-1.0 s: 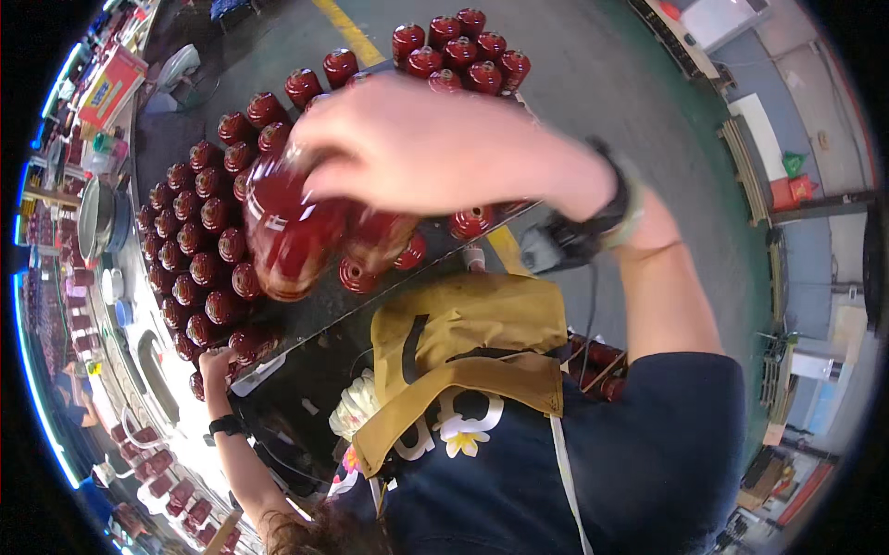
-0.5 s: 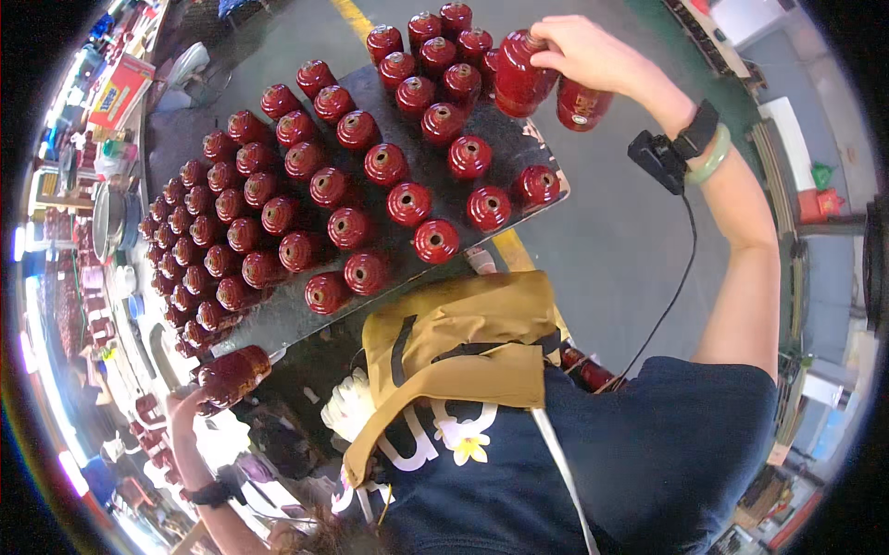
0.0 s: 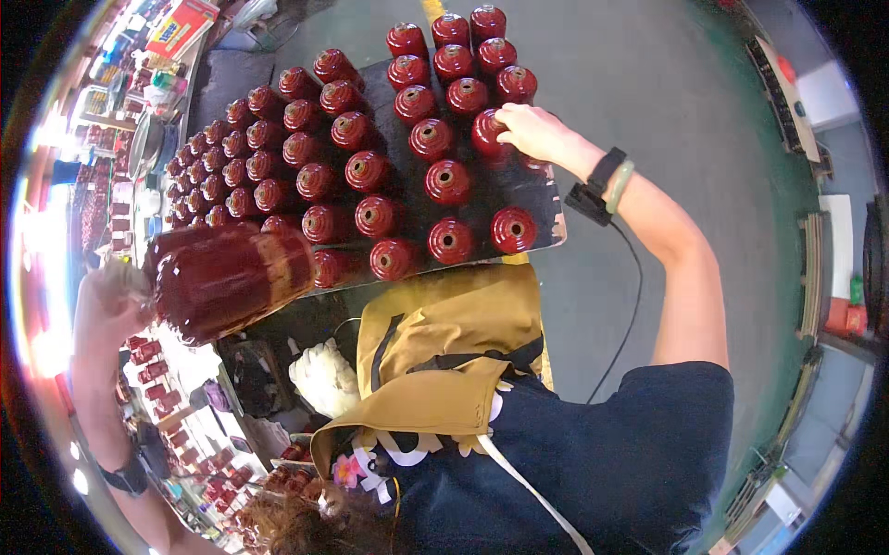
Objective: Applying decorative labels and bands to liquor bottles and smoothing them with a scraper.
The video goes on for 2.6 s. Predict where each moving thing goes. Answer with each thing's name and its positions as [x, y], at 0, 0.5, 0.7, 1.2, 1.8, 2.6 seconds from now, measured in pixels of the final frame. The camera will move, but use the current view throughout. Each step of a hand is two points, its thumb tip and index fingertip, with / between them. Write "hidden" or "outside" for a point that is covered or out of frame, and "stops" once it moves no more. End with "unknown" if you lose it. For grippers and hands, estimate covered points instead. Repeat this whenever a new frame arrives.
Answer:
red glazed liquor bottle: [533, 157] [532, 133] [532, 123] [537, 124] stops
red glazed liquor bottle: [229, 282] [461, 187] [497, 175] [526, 174] [498, 191] [499, 199]
red glazed liquor bottle: hidden [472, 95] [540, 102] [585, 146] [551, 175] [556, 180]
red glazed liquor bottle: [513, 230] [513, 230] [513, 230] [503, 230] [559, 233] [558, 229]
left hand: [137, 313]/[137, 293] [413, 146]/[411, 132] [471, 137]/[480, 129] [517, 149]/[532, 149] [503, 187]/[513, 181] [533, 200]/[532, 194]
right hand: [499, 139]/[499, 123] [492, 137]/[487, 123] [532, 146]/[532, 141] [495, 240]/[507, 228] [556, 243]/[567, 232] [564, 230]/[570, 218]

